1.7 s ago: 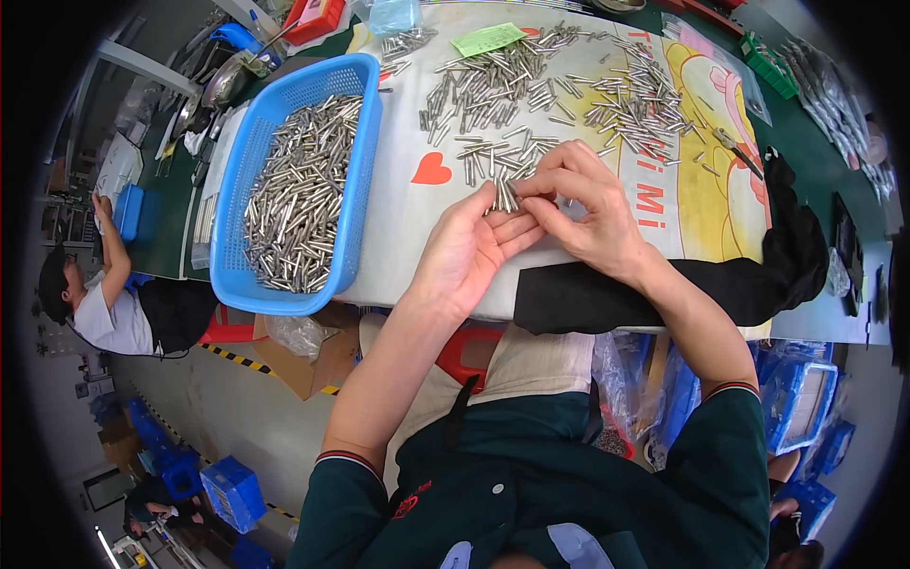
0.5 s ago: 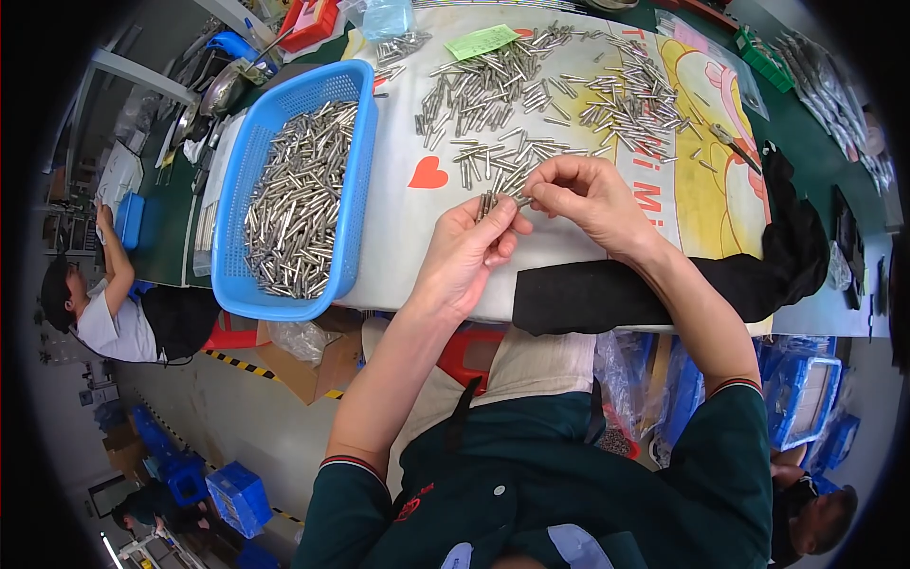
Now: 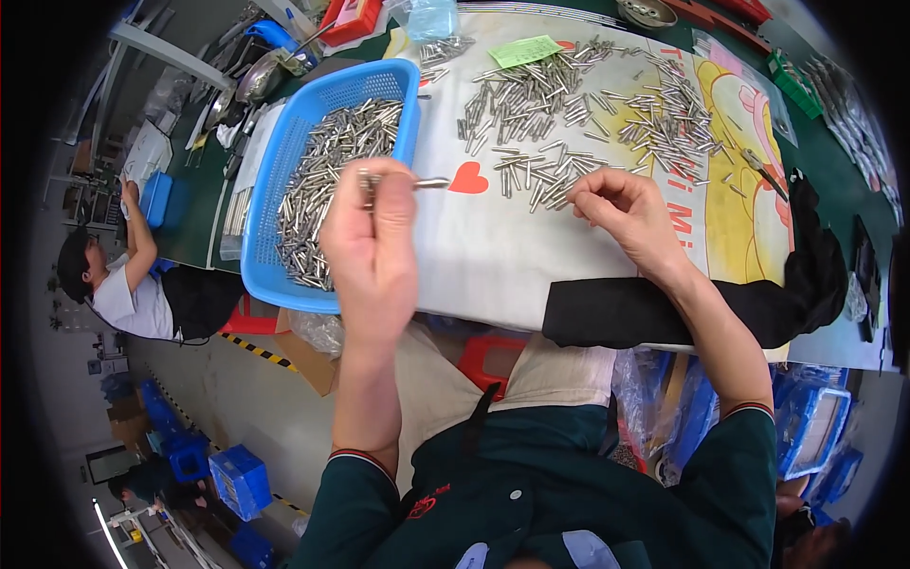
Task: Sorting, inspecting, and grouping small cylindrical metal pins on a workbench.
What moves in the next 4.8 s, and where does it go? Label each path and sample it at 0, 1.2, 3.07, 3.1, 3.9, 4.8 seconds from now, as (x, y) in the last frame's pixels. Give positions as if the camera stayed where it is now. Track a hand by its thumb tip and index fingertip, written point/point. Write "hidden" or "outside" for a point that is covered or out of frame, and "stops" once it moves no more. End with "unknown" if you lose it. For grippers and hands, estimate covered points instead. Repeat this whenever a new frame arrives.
left hand: (392, 172)/(397, 179) (544, 320)/(534, 232) (490, 220)/(497, 203) (490, 222)/(499, 204) (491, 224)/(499, 212) (487, 232)/(502, 218)
right hand: (573, 198)/(563, 201) (580, 207)/(579, 202) (583, 214)/(589, 209) (583, 212)/(589, 206) (624, 184)/(627, 179) (617, 207)/(619, 205)

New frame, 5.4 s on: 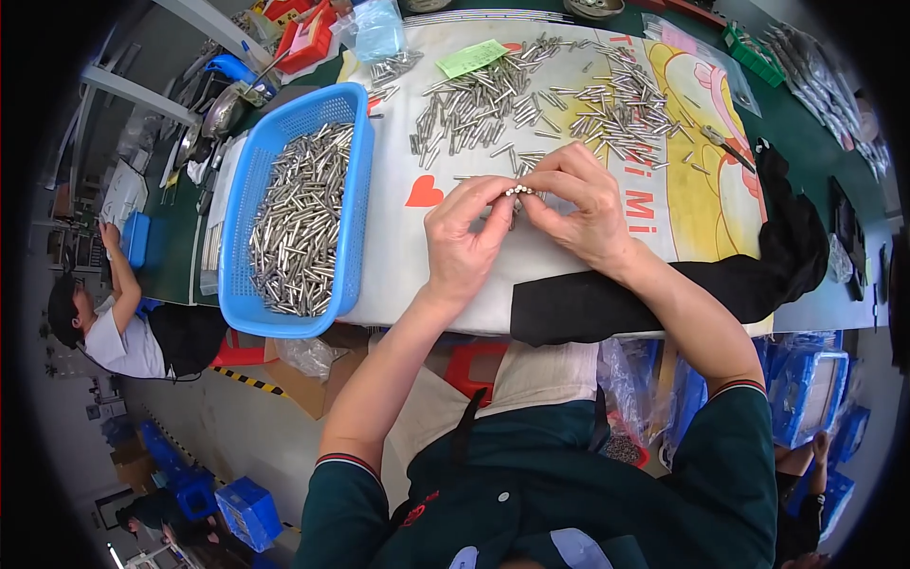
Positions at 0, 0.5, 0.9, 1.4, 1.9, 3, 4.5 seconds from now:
bunch of metal pins: (519, 191) (517, 193) (520, 193) (520, 194) (521, 194) (510, 211) (423, 191)
left hand: (504, 198)/(508, 182) (503, 201)/(509, 183) (502, 201)/(508, 184) (502, 202)/(509, 185) (502, 202)/(510, 185) (505, 217)/(515, 208) (418, 192)/(448, 185)
right hand: (529, 198)/(524, 184) (527, 200)/(523, 186) (526, 200)/(522, 185) (525, 200)/(524, 187) (525, 200)/(524, 186) (521, 216)/(524, 218) (531, 190)/(542, 205)

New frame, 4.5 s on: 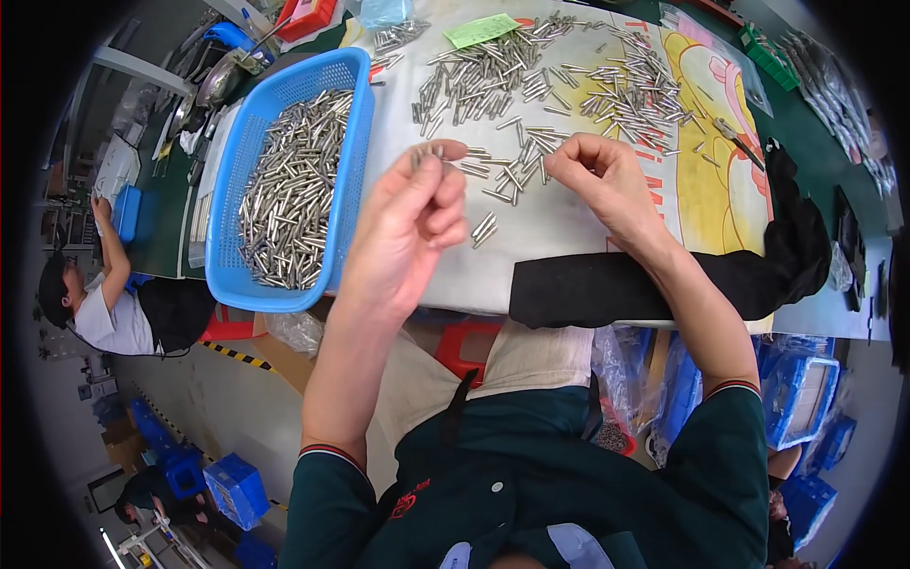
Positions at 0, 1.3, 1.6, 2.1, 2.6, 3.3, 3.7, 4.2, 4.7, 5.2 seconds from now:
left hand: (421, 156)/(455, 152) (462, 214)/(458, 208) (453, 208)/(450, 202) (467, 179)/(469, 168) (461, 168)/(457, 165) (467, 174)/(461, 170) (450, 193)/(449, 186) (441, 200)/(443, 193) (438, 191)/(441, 185) (487, 167)/(486, 154)
right hand: (540, 165)/(550, 181) (532, 217)/(534, 212) (509, 190)/(512, 187) (516, 211)/(529, 207) (518, 210)/(530, 211) (526, 216)/(530, 214) (533, 213)/(537, 207) (529, 218)/(527, 213) (519, 216)/(517, 215) (506, 162)/(504, 149)

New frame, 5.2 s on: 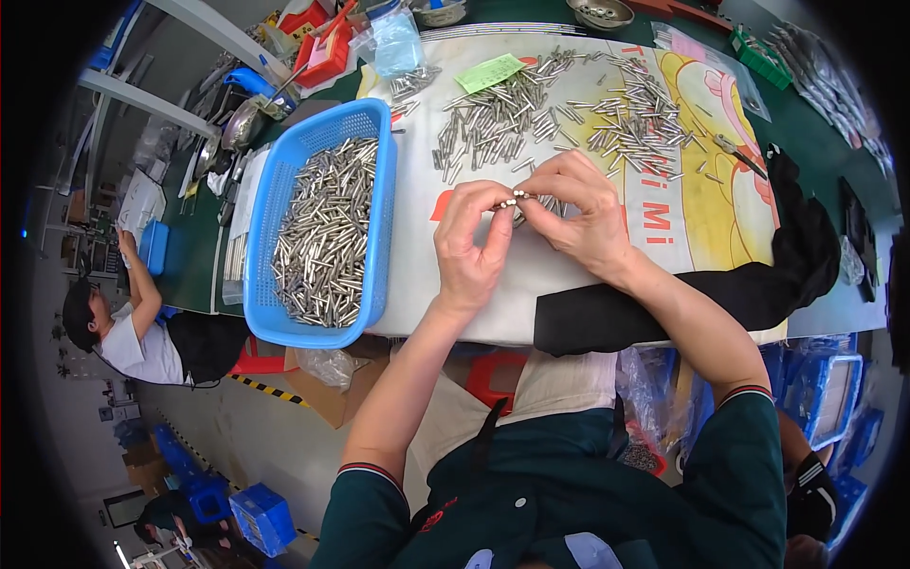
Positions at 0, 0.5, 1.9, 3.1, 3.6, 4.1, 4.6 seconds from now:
right hand: (523, 204)/(521, 192) (519, 213)/(514, 197) (555, 232)/(563, 225) (512, 200)/(511, 190) (513, 205)/(511, 194) (514, 206)/(511, 193) (510, 213)/(520, 214)

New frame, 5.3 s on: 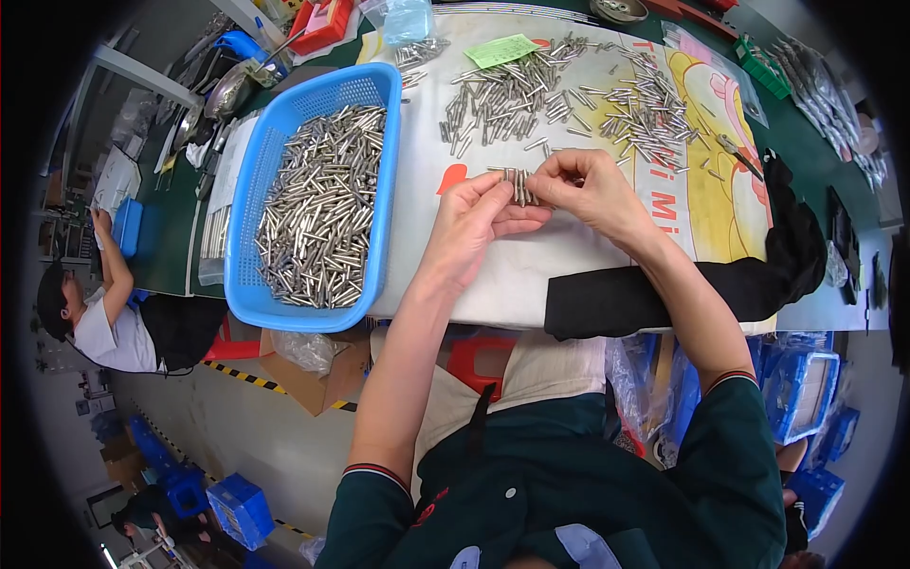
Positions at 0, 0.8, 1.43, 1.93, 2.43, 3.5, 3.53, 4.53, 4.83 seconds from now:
bunch of metal pins: (520, 186) (519, 199) (517, 207) (509, 221) hidden hidden hidden hidden hidden
left hand: (503, 181)/(527, 183) (494, 185)/(525, 190) (497, 187)/(528, 195) (494, 210)/(524, 218) (306, 201)/(278, 163) (518, 240)/(518, 197) (506, 233)/(507, 200) (504, 223)/(498, 205) (492, 229)/(490, 216)
right hand: (528, 188)/(535, 192) (524, 186)/(521, 181) (521, 194)/(523, 185) (552, 147)/(556, 148) (508, 173)/(507, 170) (563, 182)/(568, 177) (565, 192)/(569, 187) (561, 212)/(558, 208) (562, 218)/(561, 212)

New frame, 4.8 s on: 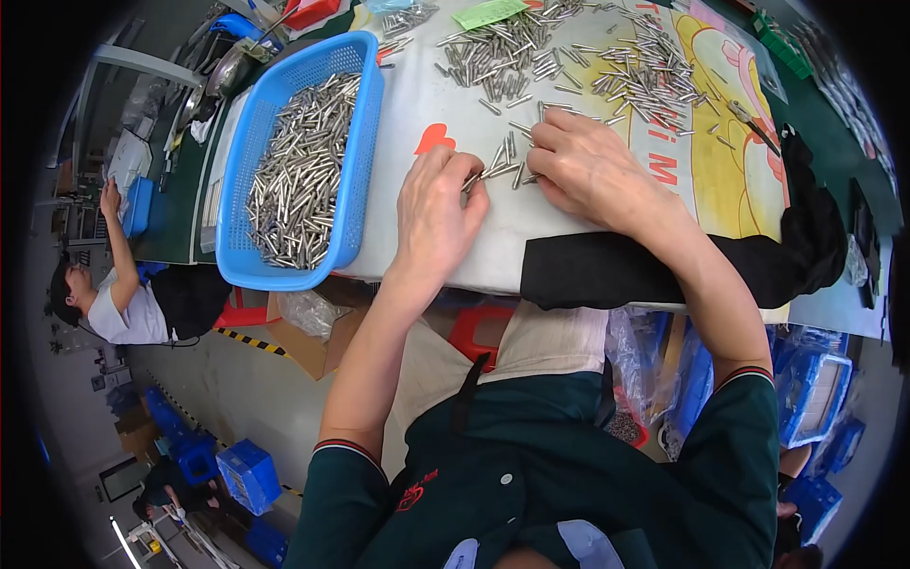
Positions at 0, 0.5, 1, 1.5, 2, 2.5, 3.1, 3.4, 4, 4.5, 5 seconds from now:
bunch of metal pins: hidden hidden hidden hidden hidden hidden hidden (526, 117) (526, 128) (526, 129) (521, 144)
left hand: (471, 188)/(470, 175) (463, 205)/(461, 197) (443, 214)/(444, 205) (457, 168)/(468, 155) (474, 173)/(490, 162) (487, 188)/(494, 179) (488, 187)/(499, 175) (513, 124)/(517, 112) (510, 132)/(515, 119) (512, 137)/(517, 122) (510, 140)/(522, 140)
right hand: (546, 177)/(545, 171) (517, 175)/(521, 167) (518, 189)/(524, 188) (577, 194)/(582, 194) (582, 194)/(580, 190) (574, 195)/(575, 193) (562, 185)/(563, 181) (539, 130)/(539, 116) (534, 138)/(527, 123) (530, 139)/(526, 127) (531, 151)/(537, 150)

